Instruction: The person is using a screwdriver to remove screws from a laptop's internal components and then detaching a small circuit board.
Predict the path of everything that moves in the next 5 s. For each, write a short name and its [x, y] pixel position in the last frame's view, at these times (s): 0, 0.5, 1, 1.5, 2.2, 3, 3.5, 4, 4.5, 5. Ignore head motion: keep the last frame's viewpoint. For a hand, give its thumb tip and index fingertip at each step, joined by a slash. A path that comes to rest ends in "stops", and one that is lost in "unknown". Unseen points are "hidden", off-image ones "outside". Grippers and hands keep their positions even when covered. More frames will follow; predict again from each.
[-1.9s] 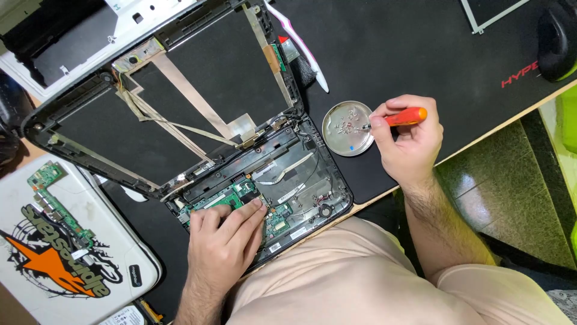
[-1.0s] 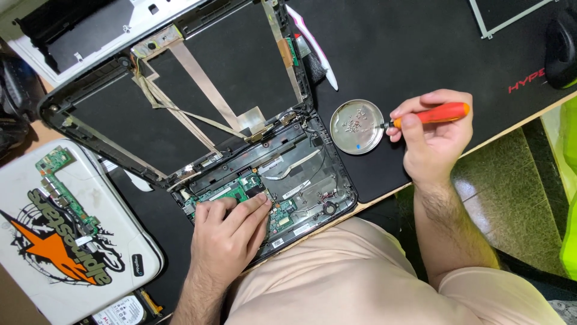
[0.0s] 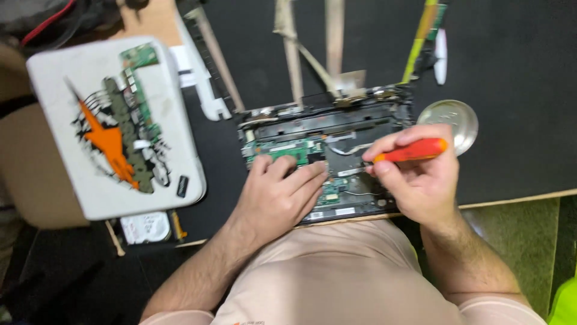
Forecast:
orange-red screwdriver: [406, 153] [358, 149] [355, 151] [352, 153] [355, 154] [324, 169] [328, 170] [328, 171] [327, 173] [334, 169]
left hand: [325, 184]/[325, 175] [315, 185]/[315, 176] [315, 185]/[314, 177] [315, 185]/[315, 175] [315, 186]/[314, 177] [313, 188]/[310, 179] stops
right hand: [378, 161]/[405, 145] [335, 157]/[354, 137] [332, 157]/[350, 138] [328, 158]/[345, 141] [330, 158]/[346, 142] [318, 168]/[325, 168] [321, 170]/[327, 168] [322, 172]/[331, 175] [322, 171]/[323, 174] [328, 164]/[338, 169]

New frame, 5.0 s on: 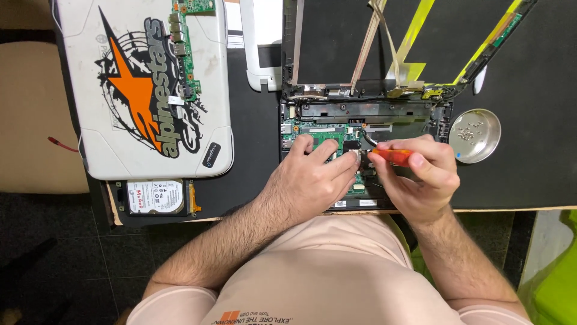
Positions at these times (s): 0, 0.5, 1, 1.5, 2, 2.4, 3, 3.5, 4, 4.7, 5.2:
orange-red screwdriver: [391, 156] [391, 156] [384, 162] [421, 154] [382, 167] [382, 169] [398, 147] [396, 146] [398, 145] [394, 146] [393, 147]
left hand: [353, 171]/[349, 167] [355, 172]/[349, 168] [354, 172]/[349, 168] [356, 174]/[351, 171] [353, 172]/[341, 177] [352, 171]/[341, 174] [357, 171]/[352, 164] [363, 184]/[356, 160] [363, 185]/[355, 161] [364, 185]/[359, 157] [367, 185]/[360, 157]
right hand: [376, 152]/[407, 154] [378, 152]/[407, 153] [372, 158]/[393, 160] [401, 155]/[438, 145] [372, 165]/[368, 155] [368, 167]/[366, 160] [372, 147]/[384, 140] [374, 144]/[384, 139] [375, 144]/[385, 137] [374, 144]/[383, 139] [372, 144]/[381, 140]

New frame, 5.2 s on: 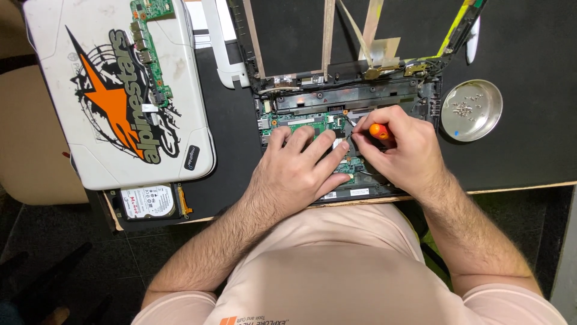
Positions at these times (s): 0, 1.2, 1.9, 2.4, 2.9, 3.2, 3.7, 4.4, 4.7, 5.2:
orange-red screwdriver: [379, 132] [378, 132] [364, 136] [390, 135] [464, 154] [478, 159] [513, 137] [494, 145] stops
small L-shaped green circuit board: [147, 51] [147, 51] [147, 51] [147, 51] [147, 51] [147, 51] [147, 51] [147, 51] [147, 51] [147, 90]
left hand: [351, 175]/[343, 145] [352, 175]/[344, 142] [353, 181]/[344, 145] [354, 180]/[344, 144] [351, 177]/[338, 154] [333, 162]/[324, 166] [309, 213]/[281, 207] [240, 145]/[218, 156] [174, 95]/[131, 93] [161, 124]/[138, 122]
right hand: [358, 130]/[363, 125] [358, 131]/[363, 124] [354, 133]/[355, 130] [369, 129]/[371, 128] [445, 151]/[449, 134] [469, 155]/[466, 147] [504, 134]/[545, 120] [384, 158]/[394, 159] [340, 186]/[348, 179] [337, 192]/[339, 192]

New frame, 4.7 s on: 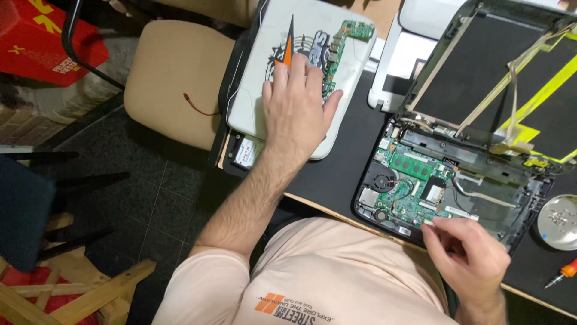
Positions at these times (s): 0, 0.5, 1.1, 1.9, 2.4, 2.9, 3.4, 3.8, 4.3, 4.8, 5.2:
small L-shaped green circuit board: [336, 56] [334, 79] [343, 143] [430, 205] [444, 208] [474, 248] [457, 270] [429, 260] stops
short white ribbon cable: [319, 92] [319, 92] [319, 92] [319, 92] [355, 126] [397, 165] [446, 212] [450, 224] [452, 230] [448, 230] [442, 229]
left hand: [340, 92]/[315, 76] [326, 105]/[315, 96] [316, 138]/[319, 121] [315, 115]/[308, 92] [314, 111]/[316, 111] [411, 206]/[413, 204] [433, 211]/[450, 210] [442, 224]/[446, 228] [453, 241]/[446, 237] [446, 240]/[443, 239] [438, 240]/[434, 239]
right hand: [423, 227]/[437, 223] [421, 229]/[425, 229] [403, 209]/[413, 182] [416, 223]/[420, 212] [424, 231]/[427, 219] [443, 235]/[450, 232] [466, 253]/[453, 233] [455, 235]/[448, 238] [448, 248]/[442, 244] [447, 245]/[437, 244] [454, 249]/[437, 247]

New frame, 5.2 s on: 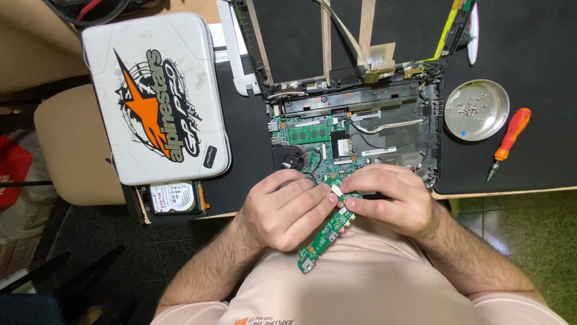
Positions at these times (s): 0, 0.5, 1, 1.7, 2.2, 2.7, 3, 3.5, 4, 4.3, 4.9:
small L-shaped green circuit board: [328, 230] [330, 233] [340, 232] [338, 242] [337, 248] [339, 220] [388, 157] [417, 137] [426, 128] [426, 127] [431, 132]
left hand: [330, 206]/[335, 202] [333, 204]/[334, 201] [337, 194]/[338, 186] [332, 205]/[337, 195] [331, 211]/[334, 199] [332, 195]/[340, 181] [357, 195]/[361, 180] [397, 182]/[392, 163] [403, 169]/[404, 152] [408, 171]/[407, 154] [416, 174]/[414, 158]
right hand: [354, 203]/[345, 205] [352, 203]/[341, 207] [348, 198]/[344, 193] [346, 206]/[344, 203] [346, 210]/[340, 208] [345, 196]/[356, 191] [370, 185]/[393, 161] [454, 160]/[474, 159] [450, 161]/[458, 163] [449, 161]/[456, 163] [446, 161]/[443, 151]

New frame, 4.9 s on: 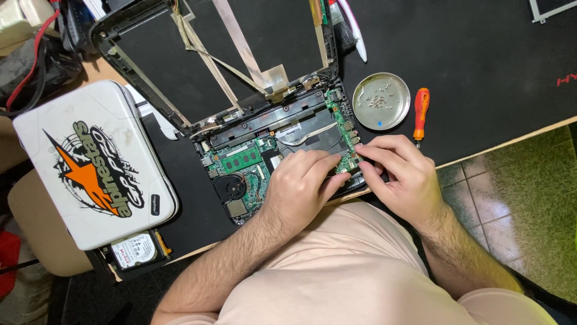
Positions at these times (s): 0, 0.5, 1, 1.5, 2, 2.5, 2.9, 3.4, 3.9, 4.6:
orange-red screwdriver: [420, 116] [420, 116] [420, 116] [420, 116] [420, 116] [420, 116] [420, 116] [420, 116] [428, 115] [394, 169]
left hand: [346, 173]/[338, 159] [344, 171]/[338, 156] [343, 170]/[338, 156] [343, 170]/[338, 154] [341, 171]/[337, 155] [343, 168]/[342, 150] [342, 168]/[347, 148] [331, 167]/[345, 146] [325, 171]/[327, 157] [332, 168]/[333, 160]
right hand: [366, 155]/[358, 148] [359, 161]/[348, 154] [357, 160]/[347, 157] [358, 158]/[348, 159] [355, 159]/[347, 160] [363, 154]/[356, 157] [370, 155]/[372, 157] [372, 157]/[373, 156] [423, 136]/[444, 102] [372, 168]/[400, 157]

